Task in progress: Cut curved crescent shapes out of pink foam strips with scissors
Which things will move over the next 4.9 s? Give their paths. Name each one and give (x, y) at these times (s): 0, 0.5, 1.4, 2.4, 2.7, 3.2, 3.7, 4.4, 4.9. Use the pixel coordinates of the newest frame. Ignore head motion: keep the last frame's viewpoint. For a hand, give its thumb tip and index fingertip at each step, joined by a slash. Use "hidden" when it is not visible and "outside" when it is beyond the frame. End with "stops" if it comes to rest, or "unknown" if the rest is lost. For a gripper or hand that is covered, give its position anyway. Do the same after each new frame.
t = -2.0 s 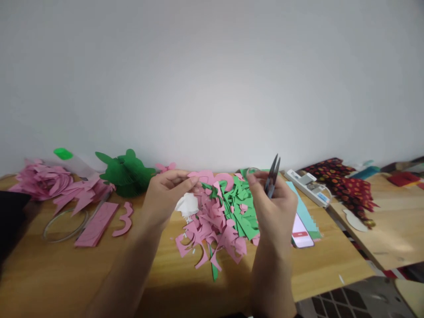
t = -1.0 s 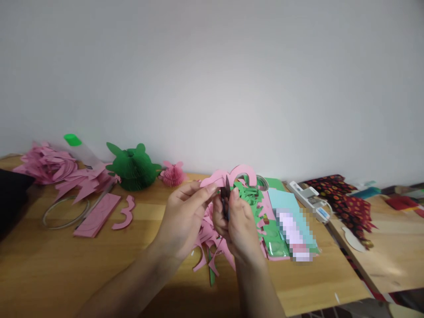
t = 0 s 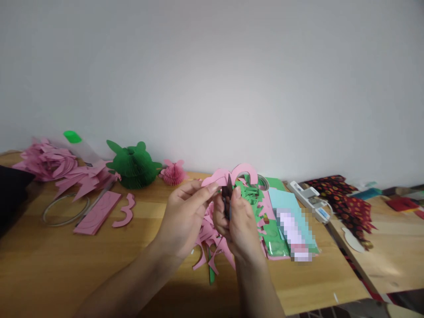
black scissors: (227, 195) (226, 196) (223, 198) (218, 197) (223, 202) (226, 202) stops
pink foam double-crescent cutout: (230, 175) (229, 177) (226, 181) (218, 175) (211, 172) (215, 180) stops
left hand: (218, 185)/(212, 186) (216, 185)/(211, 187) (211, 181)/(210, 182) (211, 175)/(208, 181) (205, 174)/(200, 180) (217, 186)/(215, 191) stops
right hand: (234, 185)/(221, 214) (232, 187)/(221, 216) (227, 189)/(221, 220) (225, 189)/(217, 221) (225, 196)/(221, 227) (230, 191)/(229, 228) (231, 188)/(224, 223) stops

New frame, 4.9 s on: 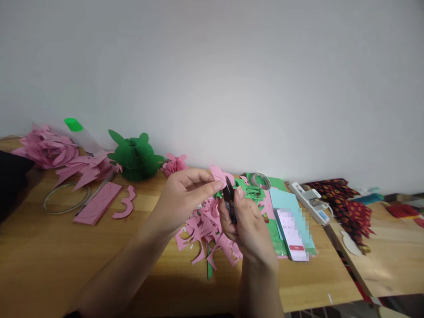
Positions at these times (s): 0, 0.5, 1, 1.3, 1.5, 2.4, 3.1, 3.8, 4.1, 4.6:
black scissors: (229, 197) (228, 198) (227, 198) (227, 198) (226, 199) (224, 200) (223, 203) (237, 190) (241, 184) (253, 186)
pink foam double-crescent cutout: (220, 176) (221, 175) (223, 176) (223, 177) (223, 177) (221, 184) (218, 189) (214, 182) (223, 188) (232, 200)
left hand: (225, 184)/(221, 187) (222, 181)/(219, 184) (222, 182)/(222, 184) (223, 185)/(222, 186) (221, 184)/(222, 187) (217, 190)/(218, 195) (214, 195)/(213, 200) (216, 181)/(212, 182) (226, 184)/(219, 185) (222, 207)/(224, 210)
right hand: (236, 187)/(228, 224) (233, 189)/(230, 227) (230, 190)/(227, 226) (231, 191)/(227, 225) (229, 192)/(228, 227) (225, 195)/(228, 230) (225, 195)/(230, 234) (240, 176)/(229, 206) (224, 194)/(226, 201) (237, 197)/(241, 203)

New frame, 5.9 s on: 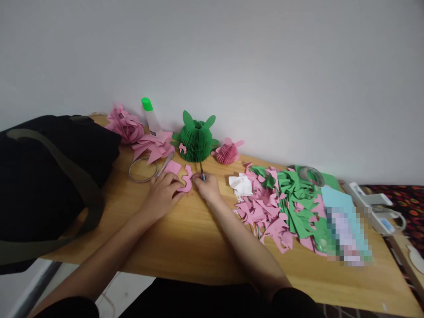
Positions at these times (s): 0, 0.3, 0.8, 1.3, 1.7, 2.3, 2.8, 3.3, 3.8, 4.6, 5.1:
black scissors: (202, 174) (202, 174) (202, 175) (211, 182) (224, 188) (262, 203) (259, 206) (319, 199) (319, 191) (331, 190) (323, 188)
pink foam strip with drawn curves: (172, 170) (172, 170) (170, 176) (171, 176) (195, 182) (256, 205) (254, 208) (299, 202) (369, 148) (325, 162) (336, 164)
left hand: (182, 190)/(184, 188) (184, 191)/(184, 188) (170, 177)/(160, 178) (166, 174)/(159, 178) (195, 176)/(181, 189) (174, 184)/(171, 177) (177, 187)/(179, 185) (288, 208)/(278, 216) (338, 163)/(314, 166) (321, 172)/(304, 182) (330, 175)/(324, 192)
right hand: (193, 177)/(190, 180) (193, 178)/(190, 182) (194, 180)/(191, 184) (203, 189)/(200, 191) (212, 192)/(213, 200) (252, 209)/(251, 211) (248, 212)/(249, 214) (298, 202)/(295, 206) (342, 194)/(296, 203) (357, 181)/(306, 200) (342, 180)/(300, 199)

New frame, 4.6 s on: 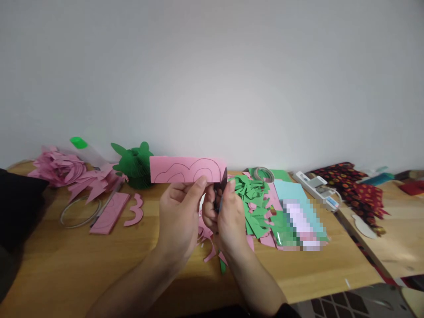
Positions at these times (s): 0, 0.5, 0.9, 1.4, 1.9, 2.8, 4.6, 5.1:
black scissors: (221, 189) (222, 189) (221, 188) (220, 188) (220, 189) (227, 196) (220, 184) (219, 183)
pink foam strip with drawn curves: (188, 170) (189, 171) (189, 170) (188, 169) (193, 168) (200, 172) (183, 167) (180, 164)
left hand: (208, 176)/(201, 187) (210, 177)/(210, 193) (206, 177)/(202, 186) (208, 177)/(201, 186) (206, 176)/(200, 189) (220, 181)/(210, 195) (205, 179)/(203, 181) (202, 178)/(200, 178)
right hand: (232, 177)/(210, 203) (229, 178)/(210, 203) (229, 177)/(212, 205) (228, 177)/(214, 207) (226, 178)/(217, 209) (229, 187)/(225, 216) (227, 181)/(222, 214) (226, 179)/(223, 213)

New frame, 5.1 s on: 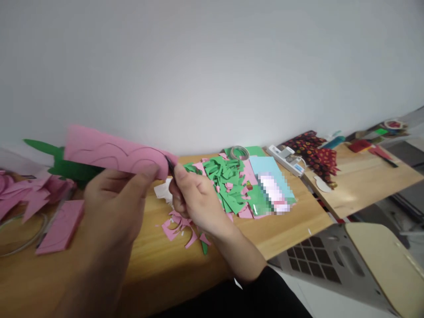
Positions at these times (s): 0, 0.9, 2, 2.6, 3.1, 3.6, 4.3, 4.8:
black scissors: (172, 170) (180, 178) (182, 180) (180, 182) (180, 182) (181, 181) (182, 182) (173, 180)
pink foam strip with drawn curves: (119, 154) (137, 156) (133, 151) (137, 154) (138, 154) (144, 153) (149, 155) (145, 156)
left hand: (156, 167)/(153, 167) (162, 171)/(152, 190) (155, 171)/(145, 191) (155, 173)/(148, 196) (154, 173)/(152, 192) (156, 172)/(162, 185) (155, 174)/(161, 185) (154, 175)/(149, 195)
right hand: (177, 163)/(184, 201) (180, 168)/(185, 204) (182, 171)/(186, 207) (181, 172)/(185, 208) (181, 173)/(185, 208) (183, 170)/(185, 207) (181, 175)/(189, 209) (174, 176)/(188, 212)

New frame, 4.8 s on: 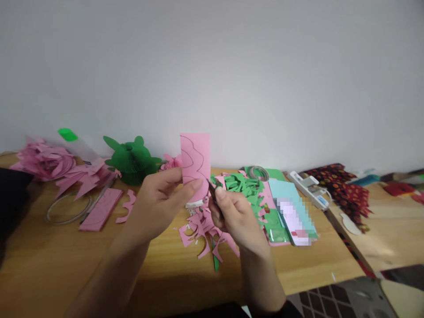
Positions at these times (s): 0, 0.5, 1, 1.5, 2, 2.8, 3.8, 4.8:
black scissors: (213, 190) (225, 194) (246, 258) (237, 314) (235, 272) (228, 231) (236, 273) (240, 295)
pink foam strip with drawn curves: (195, 165) (208, 191) (224, 221) (217, 264) (218, 236) (216, 206) (227, 244) (235, 271)
right hand: (217, 186)/(221, 221) (232, 192)/(240, 230) (257, 253)/(251, 290) (247, 312)/outside (242, 262)/(238, 301) (232, 223)/(236, 259) (245, 274)/(245, 311) (247, 296)/outside

